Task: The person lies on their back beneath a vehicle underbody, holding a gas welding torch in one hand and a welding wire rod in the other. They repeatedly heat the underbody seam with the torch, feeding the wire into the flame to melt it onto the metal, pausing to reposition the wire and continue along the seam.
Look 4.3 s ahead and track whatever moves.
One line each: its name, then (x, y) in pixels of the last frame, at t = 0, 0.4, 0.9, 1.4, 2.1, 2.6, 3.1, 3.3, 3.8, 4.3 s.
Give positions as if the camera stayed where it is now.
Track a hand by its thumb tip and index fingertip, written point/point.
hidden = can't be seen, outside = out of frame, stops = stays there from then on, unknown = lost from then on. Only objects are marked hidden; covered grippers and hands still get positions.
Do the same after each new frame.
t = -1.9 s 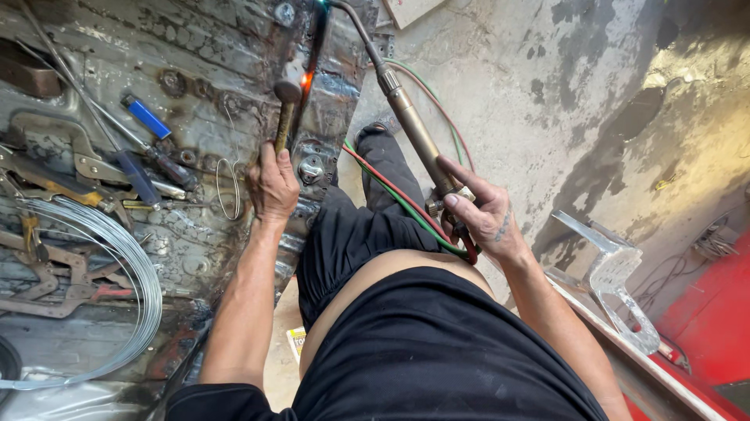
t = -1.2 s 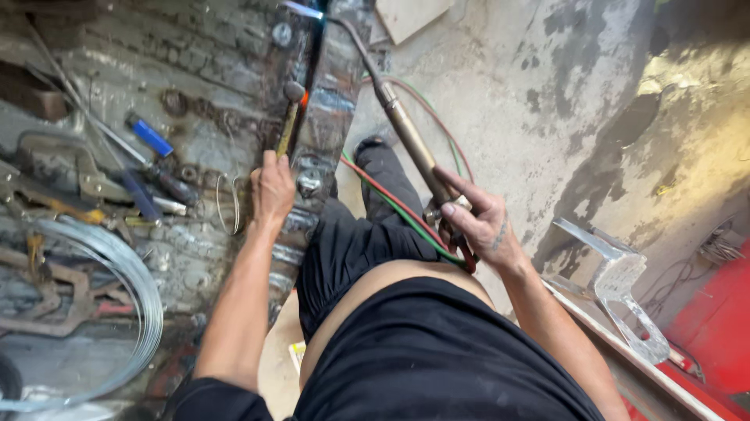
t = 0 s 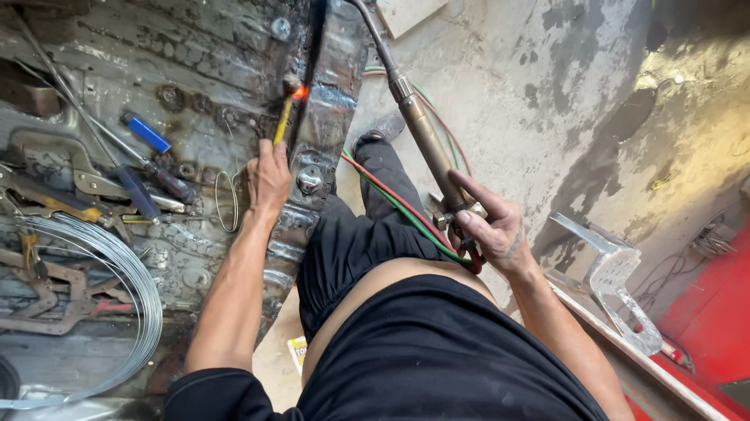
brass gas welding torch with hoses: (414, 113) (412, 113) (414, 112) (431, 116) (413, 111) (384, 119) (391, 122) (395, 117) (403, 126) (410, 107)
yellow-handled hammer: (281, 129) (285, 133) (243, 138) (161, 153) (184, 163) stops
thin bent welding wire: (227, 187) (227, 187) (227, 187) (227, 187) (215, 178) (259, 148) (252, 146) (251, 126) (267, 195) (283, 187)
left hand: (285, 132)/(277, 141) (291, 132)/(278, 141) (244, 138)/(244, 153) (176, 165)/(151, 156) (230, 193)/(219, 182) (261, 178)/(264, 173) (246, 162)/(243, 149) (250, 126)/(252, 110) (260, 212)/(259, 211) (283, 217)/(278, 210)
right hand: (462, 215)/(457, 175) (465, 219)/(459, 176) (470, 220)/(463, 175) (483, 216)/(478, 172) (478, 208)/(472, 166) (449, 200)/(441, 161) (452, 208)/(445, 166) (458, 213)/(453, 169) (463, 219)/(456, 178) (472, 203)/(465, 158)

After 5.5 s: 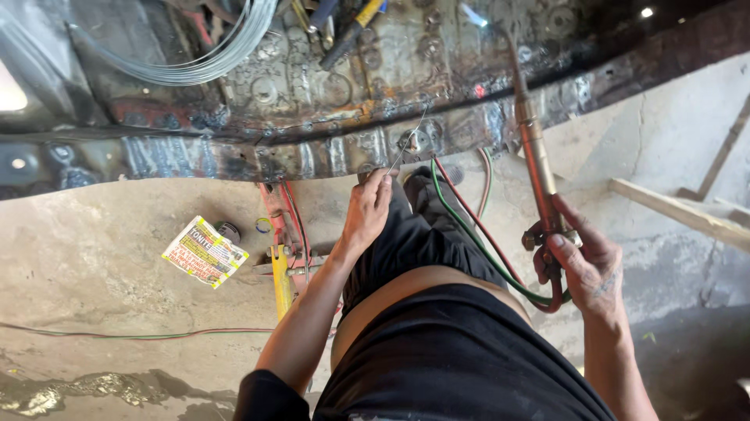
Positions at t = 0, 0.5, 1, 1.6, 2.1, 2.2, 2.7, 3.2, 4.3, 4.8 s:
brass gas welding torch with hoses: (531, 140) (433, 180) (378, 199) (360, 197) (357, 197) (358, 196) (357, 197) (349, 201) stops
yellow-handled hammer: (363, 18) (363, 18) (363, 18) (363, 18) (363, 18) (363, 18) (363, 18) hidden (294, 140) (299, 128)
thin bent welding wire: (401, 154) (290, 167) (275, 162) (277, 82) (189, 41) stops
left hand: (385, 179)/(392, 174) (267, 194)/(277, 195) (245, 187)/(256, 187) (264, 110)/(267, 105) (264, 61)/(257, 54) (255, 51)/(252, 47) (341, 49)/(343, 20) unknown
right hand: (555, 239)/(557, 200) (450, 270)/(459, 237) (383, 275)/(396, 248) (359, 265)/(373, 239) (356, 267)/(369, 239) (360, 265)/(369, 236) (350, 270)/(363, 243) (335, 272)/(351, 246) (330, 266)/(348, 242) (328, 267)/(345, 242)

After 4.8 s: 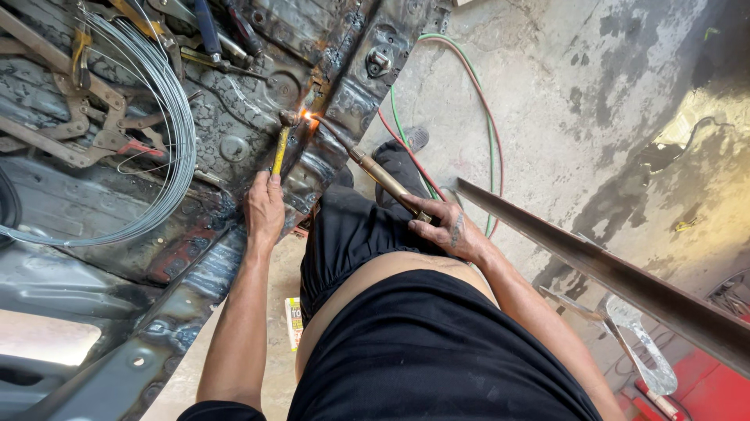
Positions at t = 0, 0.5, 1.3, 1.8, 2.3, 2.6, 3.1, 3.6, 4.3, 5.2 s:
brass gas welding torch with hoses: (370, 166) (393, 146) (416, 144) (418, 144) (414, 143) (408, 141) (408, 138) (412, 140) (444, 131) (417, 141)
yellow-handled hammer: (278, 161) (283, 157) (283, 151) (293, 119) (268, 127) (263, 167) (270, 168) (271, 151) outside (262, 3)
left hand: (276, 170)/(276, 181) (280, 162)/(276, 166) (280, 149)/(275, 157) (292, 120)/(287, 129) (264, 132)/(261, 140) (259, 170)/(256, 175) (262, 170)/(259, 173) (265, 163)/(263, 171) outside (167, 140)/(155, 122)
right hand: (412, 225)/(403, 195) (432, 228)/(428, 196) (451, 233)/(450, 199) (453, 237)/(453, 201) (452, 235)/(451, 198) (450, 233)/(447, 197) (450, 231)/(448, 196) (452, 232)/(451, 197) (471, 229)/(474, 192) (458, 232)/(456, 195)

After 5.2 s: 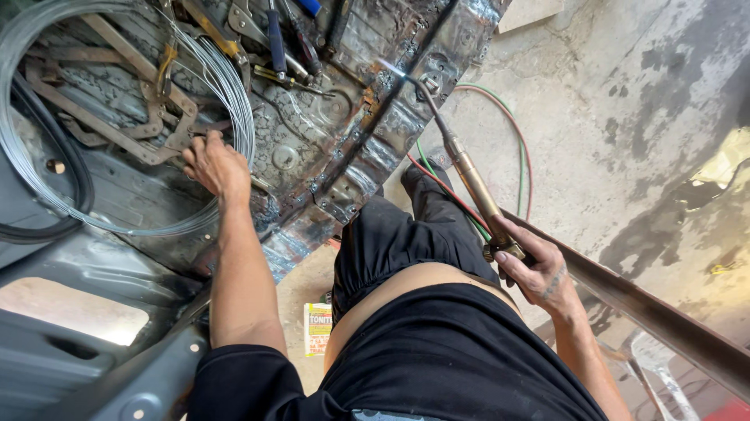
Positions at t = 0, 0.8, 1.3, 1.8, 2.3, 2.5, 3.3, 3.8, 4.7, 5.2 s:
brass gas welding torch with hoses: (464, 166) (433, 176) (417, 178) stops
thin bent welding wire: hidden (336, 170) (334, 207) (329, 204) (325, 201) (326, 206) (341, 190) stops
left hand: (228, 146)/(219, 129) (351, 193)/(347, 205) (364, 220)/(370, 218) (303, 240)/(313, 236) (318, 235)/(326, 230) (318, 241)/(324, 239) (333, 230)/(339, 229) (337, 226)/(341, 224) stops
right hand: (498, 258)/(498, 222) (480, 246)/(472, 211) (458, 239)/(453, 206) stops

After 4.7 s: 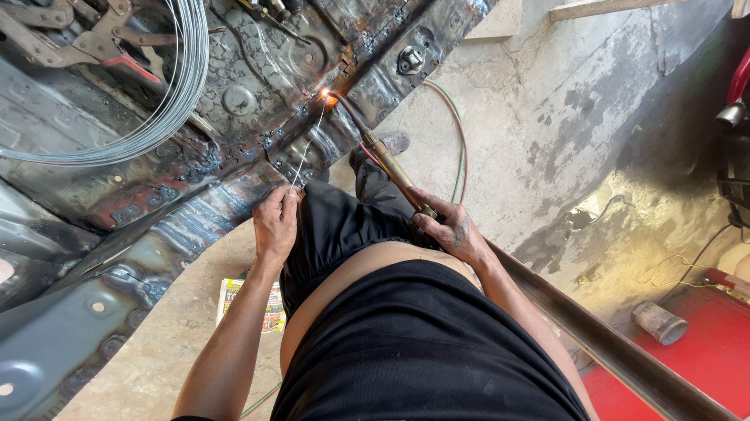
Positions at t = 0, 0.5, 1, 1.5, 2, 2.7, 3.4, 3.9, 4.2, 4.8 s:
brass gas welding torch with hoses: (382, 153) (382, 153) (380, 152) (382, 152) (382, 151) (382, 151) (391, 154) (396, 152) (396, 143) (562, 103)
thin bent welding wire: (306, 150) (303, 147) (303, 146) (304, 145) (305, 146) (316, 151) (332, 203) (332, 239) (367, 222) (436, 189)
left hand: (291, 190)/(295, 191) (289, 188)/(293, 188) (287, 189)/(292, 189) (289, 188)/(293, 187) (290, 187)/(295, 186) (293, 195)/(297, 208) (305, 285)/(297, 278) (305, 310)/(299, 294) (280, 235)/(277, 232) (411, 223)/(413, 201)
right hand: (414, 217)/(412, 189) (414, 218)/(412, 190) (413, 217)/(411, 188) (415, 218)/(412, 189) (414, 216)/(412, 188) (418, 217)/(414, 188) (430, 216)/(419, 185) (432, 206)/(418, 178) (437, 203)/(425, 175) (547, 185)/(554, 157)

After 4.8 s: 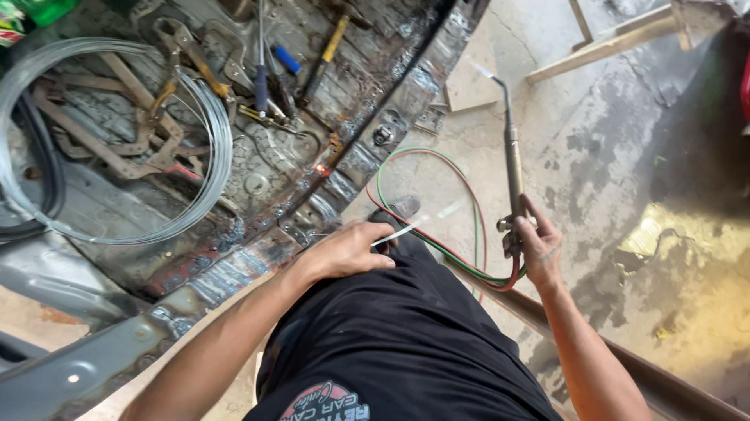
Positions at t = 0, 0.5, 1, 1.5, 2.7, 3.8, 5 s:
brass gas welding torch with hoses: (512, 152) (521, 195) (500, 180) (506, 181) (440, 186) (372, 212) (369, 211)
thin bent welding wire: (404, 230) (372, 209) (334, 234) (370, 172) (314, 279) (306, 218) (311, 214)
left hand: (387, 260)/(388, 242) (363, 232)/(357, 228) (293, 293)/(296, 287) (369, 229)/(365, 220) (299, 314)/(297, 308) (296, 249)/(300, 248) (304, 242)/(307, 244)
right hand: (518, 221)/(521, 197) (528, 255)/(533, 232) (517, 255)/(518, 228) (522, 255)/(524, 229) (474, 256)/(470, 228) (406, 260)/(401, 239) (403, 258)/(399, 237)

